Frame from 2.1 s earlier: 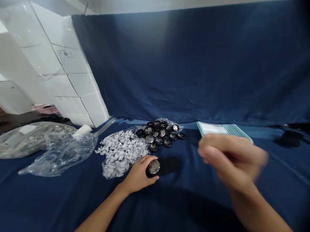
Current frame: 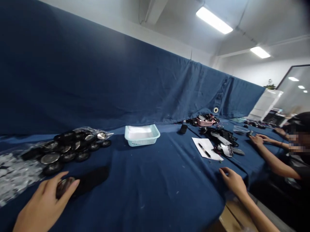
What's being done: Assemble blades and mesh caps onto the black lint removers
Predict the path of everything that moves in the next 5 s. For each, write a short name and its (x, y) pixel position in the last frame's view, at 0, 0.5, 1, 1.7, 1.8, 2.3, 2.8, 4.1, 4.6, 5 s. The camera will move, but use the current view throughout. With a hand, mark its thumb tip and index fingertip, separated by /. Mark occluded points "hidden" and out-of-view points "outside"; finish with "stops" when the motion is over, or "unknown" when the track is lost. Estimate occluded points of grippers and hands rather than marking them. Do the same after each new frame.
black lint remover with mesh cap: hidden hidden (84, 182) (108, 183) (118, 184) (119, 178) (124, 179) (126, 168) (126, 167) (133, 168)
right hand: (218, 168)/(218, 170) (240, 153)/(243, 158) unknown

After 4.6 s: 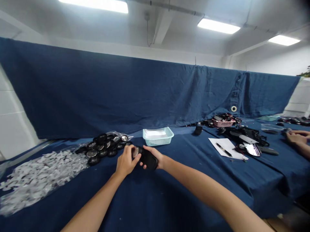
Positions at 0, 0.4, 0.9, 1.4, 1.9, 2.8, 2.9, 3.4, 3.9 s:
black lint remover with mesh cap: (146, 159) (152, 159) (156, 157) (150, 152) (151, 155) (153, 156) (153, 156) (153, 161) (154, 163)
left hand: (139, 154)/(136, 146) (144, 153)/(143, 147) (149, 151)/(148, 147) (144, 145)/(145, 145) (145, 147)/(146, 144) (145, 150)/(146, 146) (145, 150)/(146, 146) (146, 154)/(148, 148) (147, 156)/(148, 151)
right hand: (144, 146)/(138, 154) (148, 148)/(143, 154) (155, 147)/(148, 152) (157, 144)/(146, 149) (154, 147)/(148, 150) (155, 147)/(148, 155) (155, 148)/(148, 152) (152, 151)/(147, 150) (151, 150)/(146, 159)

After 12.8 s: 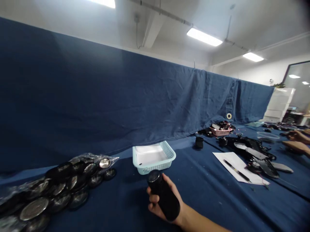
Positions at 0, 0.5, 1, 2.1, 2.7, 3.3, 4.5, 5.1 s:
black lint remover with mesh cap: (164, 195) (171, 192) (169, 192) (160, 191) (158, 188) (157, 186) (150, 224) (130, 206)
right hand: (162, 174)/(152, 185) (167, 168)/(159, 178) (163, 171)/(156, 179) (162, 175)/(151, 183) (161, 173)/(150, 182) (161, 178)/(151, 185) (147, 204)/(141, 221) (125, 193)/(124, 204)

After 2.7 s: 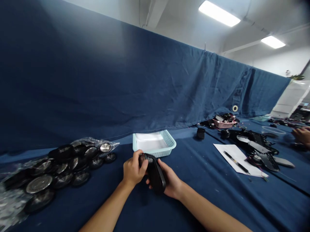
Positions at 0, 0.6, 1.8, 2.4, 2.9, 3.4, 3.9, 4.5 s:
black lint remover with mesh cap: (155, 173) (155, 171) (146, 205) (127, 188) (116, 172) (115, 177) (120, 184) (114, 185)
left hand: (145, 159)/(143, 153) (146, 160)/(143, 152) (136, 211)/(126, 188) (112, 192)/(107, 179) (93, 168)/(104, 171) (100, 171)/(99, 162) (116, 179)/(108, 162) (112, 177)/(109, 161)
right hand: (159, 159)/(147, 167) (159, 164)/(149, 170) (144, 187)/(138, 202) (123, 176)/(122, 186) (121, 156)/(108, 172) (121, 162)/(109, 176) (122, 167)/(112, 188) (119, 168)/(106, 186)

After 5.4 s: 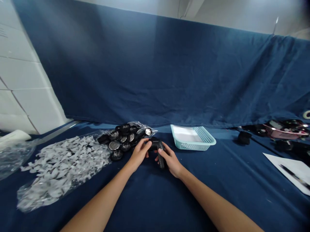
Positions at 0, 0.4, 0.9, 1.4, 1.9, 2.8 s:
left hand: (151, 142)/(151, 140) (150, 142)/(150, 140) (151, 142)/(149, 141) (155, 145)/(149, 137) (157, 147)/(151, 136) (157, 147)/(153, 135)
right hand: (159, 149)/(158, 142) (159, 150)/(159, 141) (160, 148)/(157, 145) (166, 142)/(159, 145) (167, 144)/(159, 149) (167, 141)/(160, 147)

